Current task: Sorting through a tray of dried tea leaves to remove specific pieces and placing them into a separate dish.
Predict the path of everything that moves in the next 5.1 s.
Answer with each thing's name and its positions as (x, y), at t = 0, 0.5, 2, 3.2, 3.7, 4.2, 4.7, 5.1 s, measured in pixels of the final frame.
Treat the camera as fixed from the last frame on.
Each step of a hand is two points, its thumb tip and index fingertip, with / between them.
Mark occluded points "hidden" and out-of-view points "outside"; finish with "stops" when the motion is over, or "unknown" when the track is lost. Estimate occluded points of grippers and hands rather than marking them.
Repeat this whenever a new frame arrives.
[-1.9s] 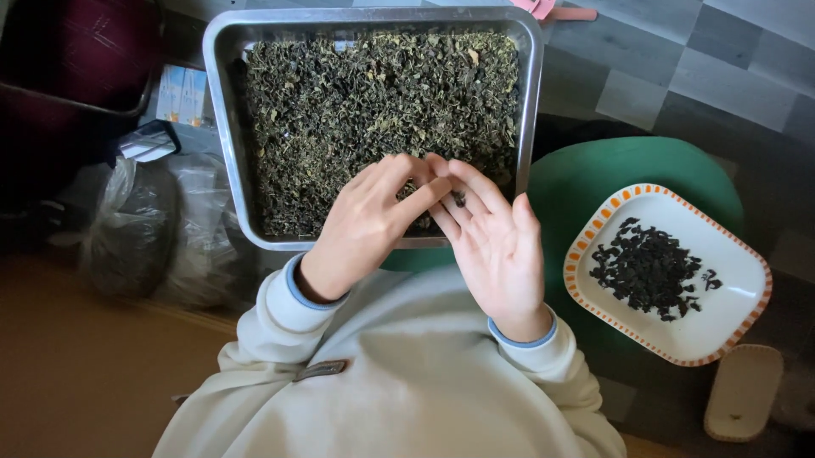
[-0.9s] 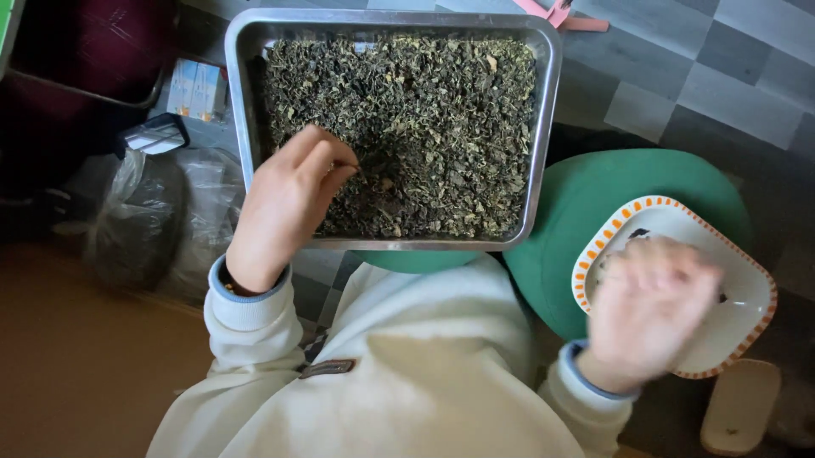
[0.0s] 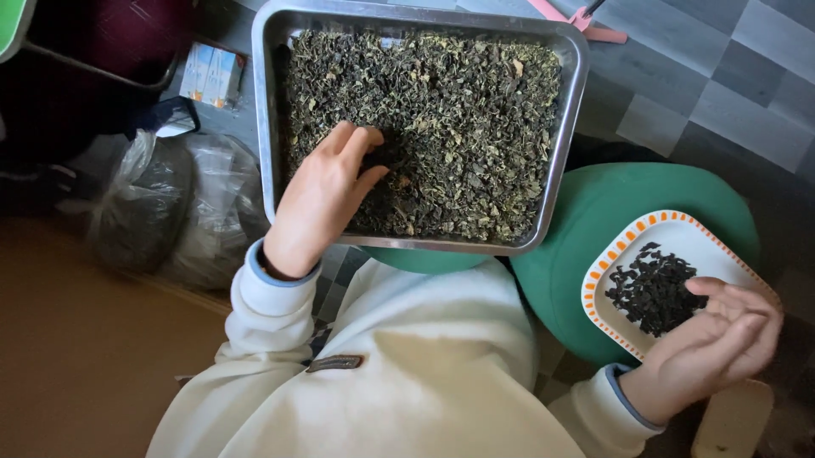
left hand: (382, 169)/(378, 144) (385, 160)/(389, 145) (366, 150)/(388, 136) (429, 163)/(445, 160) (433, 166)/(441, 161) (433, 166)/(441, 159) (437, 166)/(445, 161) (450, 170)/(458, 163)
right hand: (760, 316)/(725, 301) (740, 310)/(712, 292) (721, 310)/(698, 291) (447, 166)/(436, 163) (458, 168)/(445, 165) (450, 166)/(448, 164) (455, 172)/(452, 169) (489, 178)/(457, 144)

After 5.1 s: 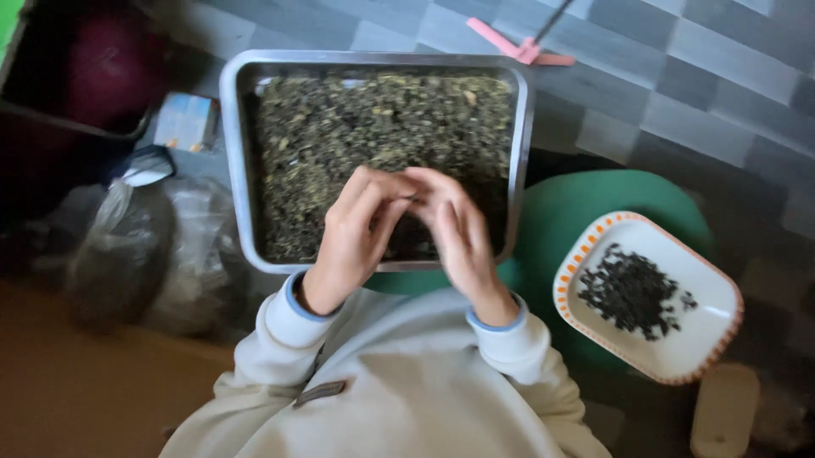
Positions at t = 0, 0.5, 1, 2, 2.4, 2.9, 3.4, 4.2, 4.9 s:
small bunch of dried tea leaves: hidden hidden hidden (358, 167) (347, 156) (357, 162) (378, 164) (383, 173) (384, 178)
left hand: (406, 196)/(413, 189) (521, 321)/(512, 314) (375, 241)/(385, 238) (372, 189)/(358, 136) (358, 163)/(344, 131) (336, 160)/(337, 132) (366, 176)/(363, 142) (369, 186)/(366, 150) (368, 179)/(366, 150)
right hand: (442, 201)/(413, 172) (532, 234)/(533, 248) (680, 285)/(671, 299) (648, 279)/(635, 283) (644, 277)/(633, 283) (597, 263)/(582, 267) (424, 240)/(419, 196) (396, 184)/(398, 188) (400, 184)/(400, 188)

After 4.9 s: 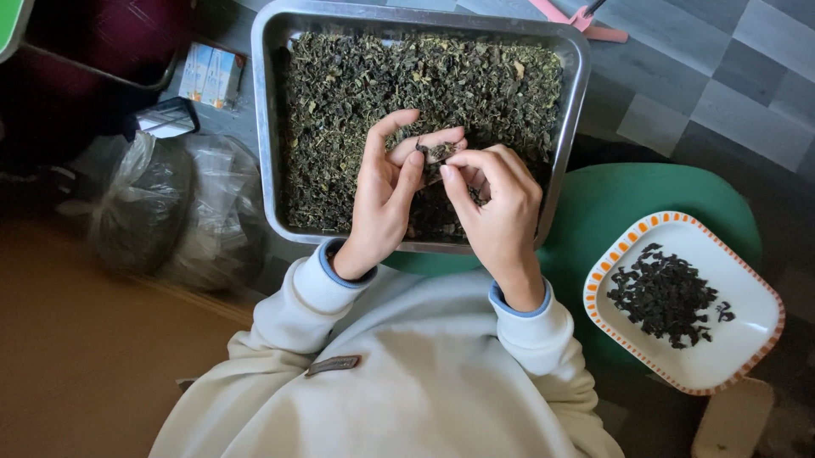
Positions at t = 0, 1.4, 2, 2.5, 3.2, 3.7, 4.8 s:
left hand: (418, 152)/(418, 120) (407, 154)/(410, 112) (443, 177)/(464, 149) (496, 267)/(513, 255) (372, 103)/(352, 92) (365, 96)/(358, 93) (483, 250)/(479, 245)
right hand: (451, 161)/(450, 165) (458, 173)/(464, 173) (475, 166)/(454, 165) (590, 213)/(582, 243) (747, 302)/(707, 294) (728, 296)/(699, 289) (498, 250)/(495, 237)

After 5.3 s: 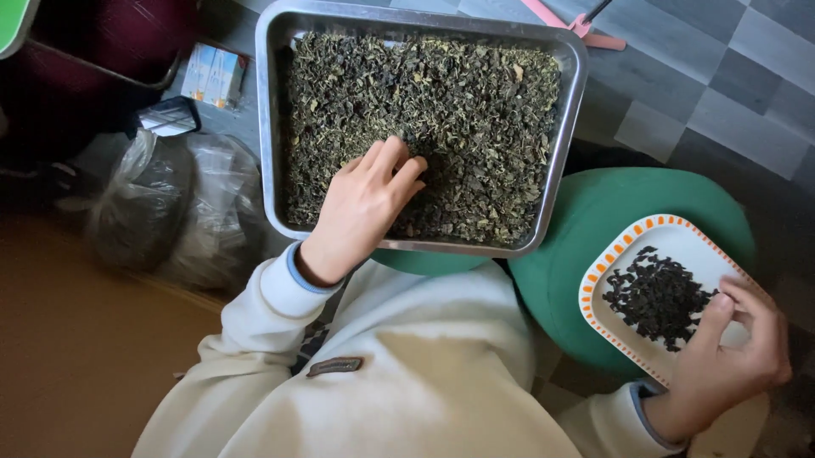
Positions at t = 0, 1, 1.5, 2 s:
left hand: (420, 179)/(415, 165) (477, 219)/(477, 219) (453, 224)/(447, 210) (432, 203)/(420, 177)
right hand: (733, 295)/(723, 283) (485, 231)/(493, 220) (664, 282)/(663, 286) (516, 234)/(533, 220)

